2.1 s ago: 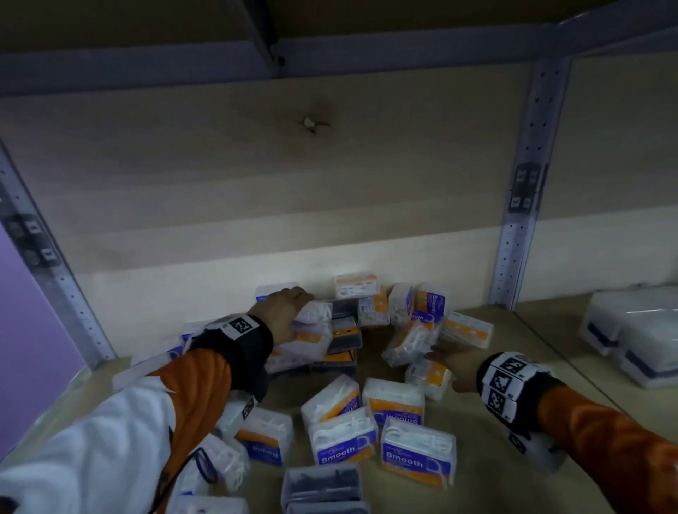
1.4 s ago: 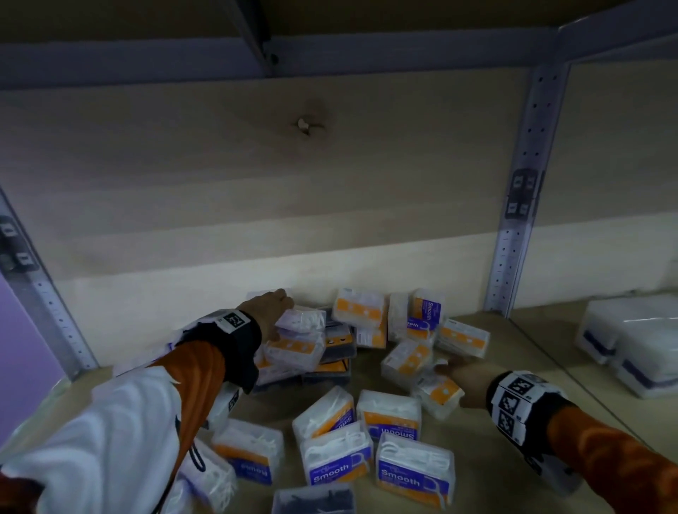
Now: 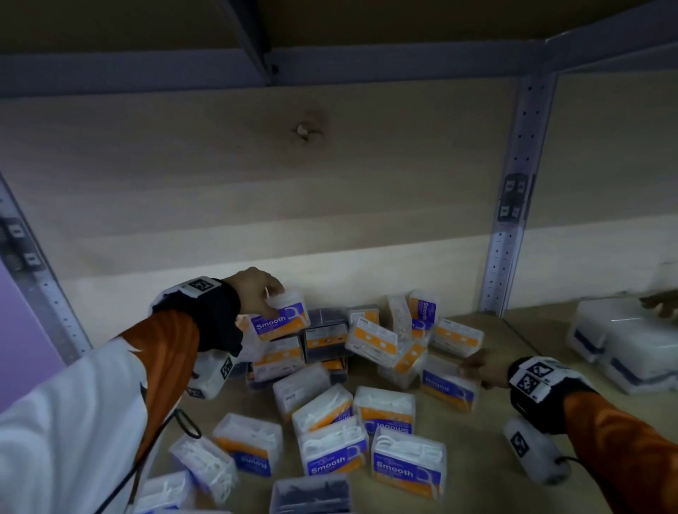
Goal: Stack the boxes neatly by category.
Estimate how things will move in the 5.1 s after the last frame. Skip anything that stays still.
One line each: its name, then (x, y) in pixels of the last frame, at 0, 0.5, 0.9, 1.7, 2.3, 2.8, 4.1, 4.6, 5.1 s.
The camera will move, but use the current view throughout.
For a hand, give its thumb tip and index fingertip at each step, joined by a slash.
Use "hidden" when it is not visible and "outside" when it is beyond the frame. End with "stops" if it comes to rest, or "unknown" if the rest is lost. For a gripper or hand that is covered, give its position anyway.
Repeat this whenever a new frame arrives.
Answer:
Smooth floss pick box: (280, 317) (271, 322) (272, 332) (403, 415) (433, 489) (414, 486) (420, 475) stops
Round floss pick box: (449, 384) (449, 384) (449, 383) (476, 404) (488, 420) (471, 419) (238, 382) (232, 405) (243, 406)
left hand: (277, 313)/(278, 288) (270, 318)/(271, 295) (271, 328)/(270, 304) (395, 444)/(415, 395) (424, 512)/(423, 470) (388, 493)/(403, 456) outside/(185, 467) outside/(191, 470) outside/(195, 469)
right hand: (458, 372)/(461, 373) (450, 367)/(446, 360) (457, 378)/(445, 348) (490, 405)/(480, 371) (500, 420)/(488, 384) (482, 417)/(471, 379) (253, 376)/(241, 348) (249, 394)/(238, 373) (253, 408)/(252, 394)

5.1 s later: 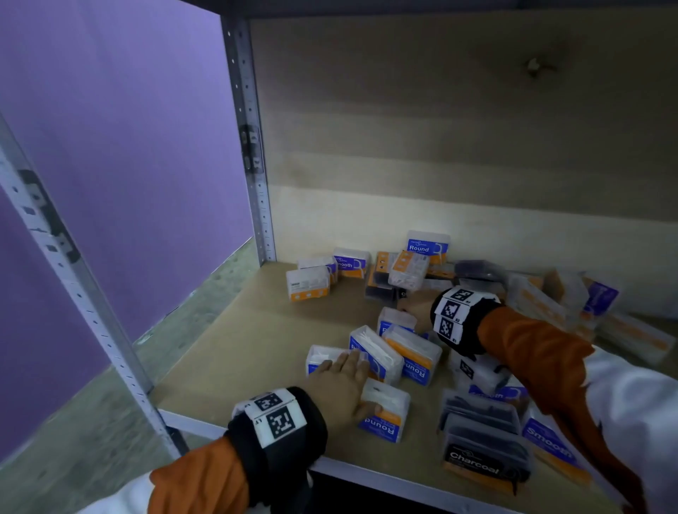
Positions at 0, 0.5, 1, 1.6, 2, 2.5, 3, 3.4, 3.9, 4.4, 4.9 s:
Smooth floss pick box: (308, 283) (308, 283) (312, 281) (310, 284) (309, 292) (305, 300) (305, 301) (308, 299) (304, 303) (317, 281) (498, 339)
Smooth floss pick box: (456, 329) (456, 329) (451, 328) (436, 262) (415, 254) (418, 253) (421, 253) (422, 246) (419, 246) (460, 248) (609, 300)
left hand: (377, 403)/(368, 354) (344, 331)/(347, 319) (305, 282)/(311, 267) (301, 279)/(301, 263) (294, 297)/(300, 276) (292, 301)/(300, 275) (293, 303)/(308, 276) (294, 308)/(309, 273) (296, 300)/(302, 277) (314, 275)/(318, 256) (484, 337)/(506, 301)
right hand: (408, 327)/(404, 316) (452, 313)/(433, 294) (463, 329)/(448, 314) (447, 266)/(441, 248) (421, 261)/(418, 241) (430, 259)/(419, 239) (432, 259)/(418, 235) (430, 257)/(426, 239) (423, 260)/(428, 233) (467, 247)/(471, 222) (620, 313)/(626, 272)

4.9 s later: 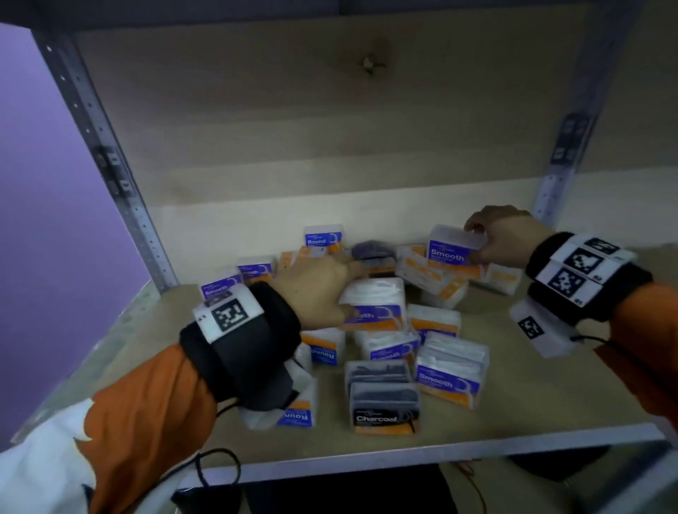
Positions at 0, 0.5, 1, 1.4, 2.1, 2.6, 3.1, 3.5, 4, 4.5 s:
Smooth floss pick box: (447, 378) (447, 378) (447, 378) (447, 378) (447, 378) (435, 352) (444, 348) (459, 340) (467, 331) (482, 336)
Smooth floss pick box: (374, 305) (510, 409) (494, 407) (494, 386) (494, 380) (490, 375) (500, 370) (516, 367) (526, 364) (505, 363)
Smooth floss pick box: (456, 251) (537, 314) (526, 336) (515, 340) (512, 339) (511, 337) (525, 334) (539, 331) (549, 330) hidden
Smooth floss pick box: (458, 351) (458, 351) (458, 351) (458, 351) (458, 351) (455, 331) (468, 325) (484, 321) (493, 319) (486, 319)
White floss pick box: (433, 321) (433, 321) (433, 321) (433, 321) (433, 321) (433, 321) (433, 321) (433, 321) (433, 321) (448, 308)
left hand: (358, 306)/(374, 271) (479, 401)/(481, 366) (463, 409)/(461, 372) (454, 380)/(457, 353) (457, 369)/(459, 337) (452, 371)/(454, 329) (460, 371)/(471, 327) (480, 368)/(489, 323) (495, 355)/(495, 327) (422, 335)/(415, 305)
right hand: (464, 260)/(465, 226) (537, 317)/(537, 285) (526, 341)/(525, 318) (512, 341)/(513, 317) (507, 341)/(507, 311) (497, 333)/(498, 313) (510, 321)/(514, 302) (524, 327)/(528, 314) (533, 325)/(536, 308) (469, 303)/(455, 282)

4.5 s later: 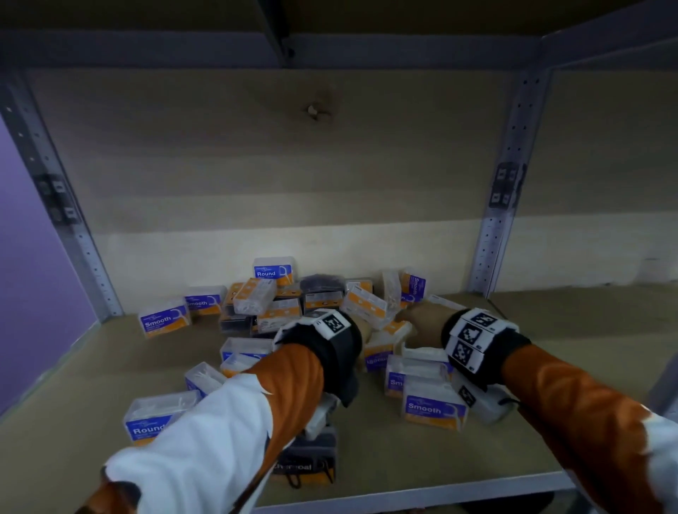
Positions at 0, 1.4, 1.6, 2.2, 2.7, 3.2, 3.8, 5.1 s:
Round floss pick box: (366, 305) (366, 305) (366, 305) (366, 305) (366, 308) (362, 310) (384, 318) (400, 297)
Charcoal floss pick box: (322, 283) (322, 283) (322, 283) (322, 283) (327, 285) (331, 287) (328, 287) (313, 331)
White floss pick box: (383, 346) (409, 333) (429, 334) stops
Smooth floss pick box: hidden (340, 383) (353, 382) (362, 376) stops
White floss pick box: hidden (349, 356) (361, 354) (373, 349) (366, 348) stops
left hand: (356, 373)/(356, 341) (331, 378)/(331, 347) (344, 375)/(348, 342) (369, 372)/(372, 335) (342, 294)/(342, 285) (319, 288)/(326, 270) (323, 289)/(320, 272) (307, 329)/(297, 324)
right hand: (404, 341)/(394, 318) (422, 327)/(407, 308) (442, 328)/(430, 308) (448, 333)/(444, 315) (386, 323)/(380, 294) (371, 328)/(367, 287) (390, 317)/(396, 306) (409, 296)/(407, 277)

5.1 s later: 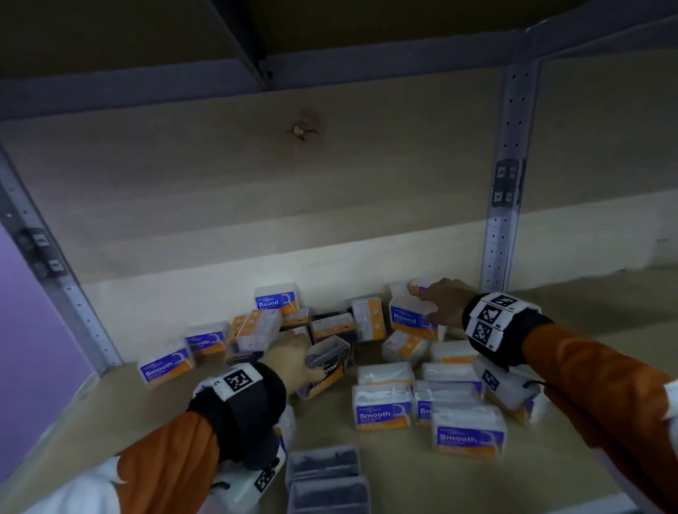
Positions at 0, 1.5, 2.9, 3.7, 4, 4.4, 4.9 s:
Round floss pick box: (413, 316) (277, 346) (195, 419) stops
Charcoal floss pick box: (325, 367) (326, 410) stops
Charcoal floss pick box: (334, 326) (334, 326) (334, 326) (320, 333) (323, 333) (329, 338) (335, 335)
left hand: (318, 364)/(307, 361) outside/(254, 447) outside/(252, 456) (162, 363)/(170, 346) (148, 363)/(150, 338) (149, 359)/(151, 342) (154, 362)/(150, 350)
right hand: (423, 314)/(418, 292) (294, 337)/(281, 312) (214, 392)/(206, 382) (316, 336)/(311, 318) (319, 334)/(315, 318) (320, 338)/(334, 331) (325, 325)/(342, 319)

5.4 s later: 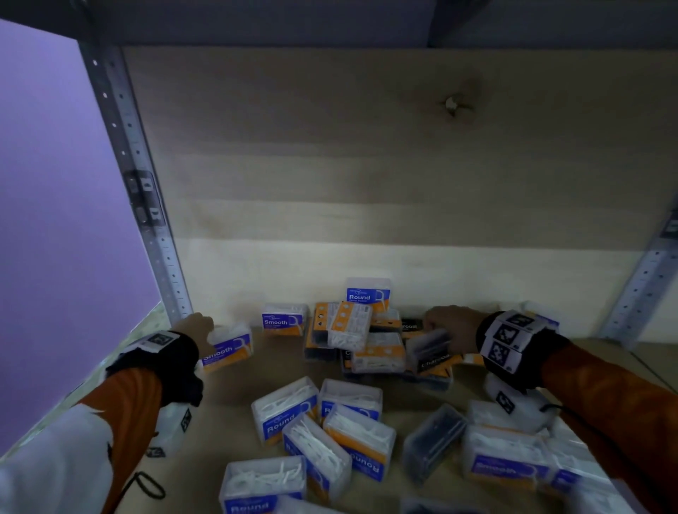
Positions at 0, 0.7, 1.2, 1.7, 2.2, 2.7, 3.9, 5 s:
Smooth floss pick box: (227, 348) (228, 342) (348, 402) outside outside outside hidden hidden
Charcoal floss pick box: (429, 352) (414, 404) (422, 402) stops
Orange-striped floss pick box: (522, 380) (522, 380) (522, 380) (522, 380) (522, 380) (522, 380) (508, 384) (500, 388)
left hand: (220, 337)/(212, 320) (216, 340)/(212, 312) (337, 410)/(333, 367) outside/(539, 473) outside/(522, 497) outside/(513, 486) (389, 361)/(399, 326) (394, 338)/(396, 330)
right hand: (439, 342)/(427, 337) (433, 390)/(404, 377) (461, 405)/(449, 387) outside/(571, 423) outside/(592, 434) outside/(591, 438) (537, 388)/(496, 354) (515, 384)/(486, 351)

